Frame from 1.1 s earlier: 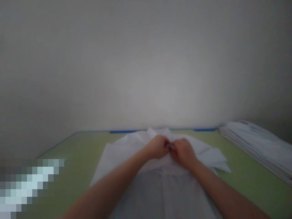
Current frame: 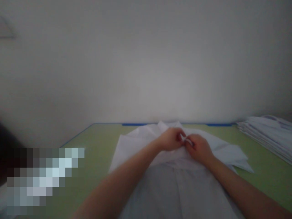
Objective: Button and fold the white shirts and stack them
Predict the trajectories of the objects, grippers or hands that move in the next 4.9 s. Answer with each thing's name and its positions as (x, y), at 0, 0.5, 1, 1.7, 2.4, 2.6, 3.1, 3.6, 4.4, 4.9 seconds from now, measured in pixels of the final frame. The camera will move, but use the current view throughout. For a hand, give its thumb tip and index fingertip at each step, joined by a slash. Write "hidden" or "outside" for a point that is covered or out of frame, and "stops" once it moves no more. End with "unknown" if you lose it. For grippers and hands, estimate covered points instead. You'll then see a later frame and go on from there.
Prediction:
left hand: (184, 144)/(185, 139) (183, 139)/(183, 140) (183, 140)/(181, 142) (181, 146)/(179, 148) (183, 139)/(179, 138) (163, 127)/(165, 124) (157, 139)/(161, 130) (180, 142)/(174, 140) (183, 141)/(178, 142) (186, 139)/(180, 143)
right hand: (186, 142)/(186, 143) (185, 142)/(185, 142) (186, 143)/(182, 143) (183, 149)/(184, 152) (189, 141)/(188, 142) (181, 152)/(183, 148) (181, 149)/(183, 153) (186, 137)/(183, 141) (185, 138)/(185, 141) (187, 135)/(186, 139)

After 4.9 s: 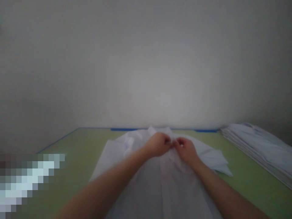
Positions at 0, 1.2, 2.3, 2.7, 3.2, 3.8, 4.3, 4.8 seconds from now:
right hand: (174, 141)/(174, 145) (174, 143)/(173, 148) (175, 147)/(176, 150) (176, 146)/(178, 150) (175, 145)/(176, 149) (174, 147)/(173, 149) (174, 144)/(175, 148) (173, 147)/(174, 149)

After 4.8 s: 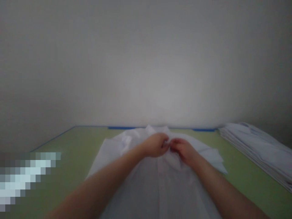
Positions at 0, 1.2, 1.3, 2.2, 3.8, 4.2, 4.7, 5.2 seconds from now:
white long-sleeved shirt: (161, 175) (160, 176) (160, 176) (160, 177) (157, 183) (157, 183) (159, 201) (158, 203)
left hand: (168, 146)/(167, 146) (153, 166)/(162, 148) (159, 157)/(163, 143) (168, 135)/(166, 139) (130, 143)/(126, 146) (126, 138)/(128, 133) (140, 144)/(148, 131) (140, 150)/(142, 141)
right hand: (170, 146)/(171, 147) (173, 153)/(169, 149) (175, 148)/(171, 146) (173, 142)/(169, 138) (161, 162)/(160, 150) (163, 153)/(163, 146) (144, 144)/(144, 130) (150, 139)/(151, 141)

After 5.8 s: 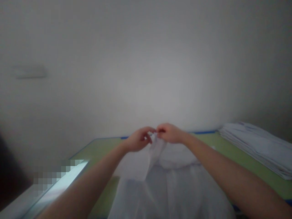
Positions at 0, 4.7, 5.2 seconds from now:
white long-sleeved shirt: (165, 179) (162, 155) (165, 164)
left hand: (150, 142)/(156, 133) (28, 51)/(21, 50) (124, 119)/(122, 121)
right hand: (158, 136)/(158, 138) outside (197, 117)/(204, 113)

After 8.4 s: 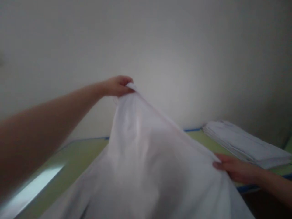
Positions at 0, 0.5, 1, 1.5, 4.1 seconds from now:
white long-sleeved shirt: (153, 167) (153, 109) (145, 151) (159, 128) (146, 164)
right hand: (215, 165)/(202, 160) (252, 81)/(246, 96) (232, 72)/(230, 90) (197, 82)/(206, 84) (164, 143)/(163, 143)

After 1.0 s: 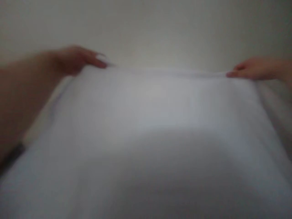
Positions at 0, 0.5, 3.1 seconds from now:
white long-sleeved shirt: (157, 146) (175, 120) (158, 161)
right hand: (259, 58)/(253, 81) (214, 76)/(222, 79) (175, 141)/(174, 141)

